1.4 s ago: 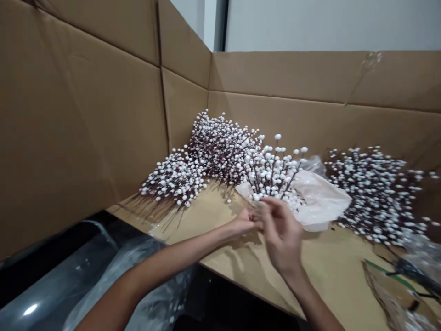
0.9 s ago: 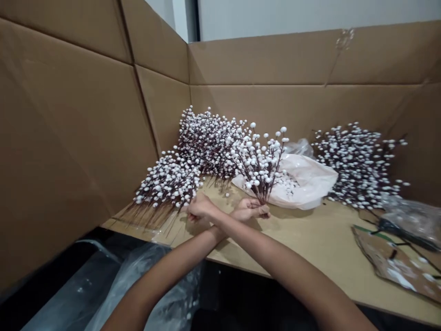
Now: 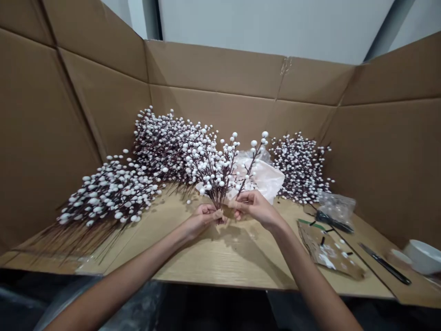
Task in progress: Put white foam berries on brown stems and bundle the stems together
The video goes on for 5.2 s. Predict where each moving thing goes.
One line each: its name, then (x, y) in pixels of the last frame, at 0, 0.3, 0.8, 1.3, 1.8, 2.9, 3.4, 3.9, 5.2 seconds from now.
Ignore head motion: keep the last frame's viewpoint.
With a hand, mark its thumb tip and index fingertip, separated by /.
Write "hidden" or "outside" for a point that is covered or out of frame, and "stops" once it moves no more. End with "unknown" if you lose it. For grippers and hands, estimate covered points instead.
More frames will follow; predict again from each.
brown stem with white berries: (250, 165) (242, 169) (242, 170) (236, 163) (237, 163) (237, 171) hidden hidden hidden
right hand: (226, 205)/(231, 210) (221, 205)/(224, 206) (221, 203)/(227, 202) (229, 201)/(226, 200) (227, 198)/(225, 199) (221, 202)/(227, 204) (220, 201)/(220, 198) (114, 201)/(113, 205) (170, 176)/(177, 175)

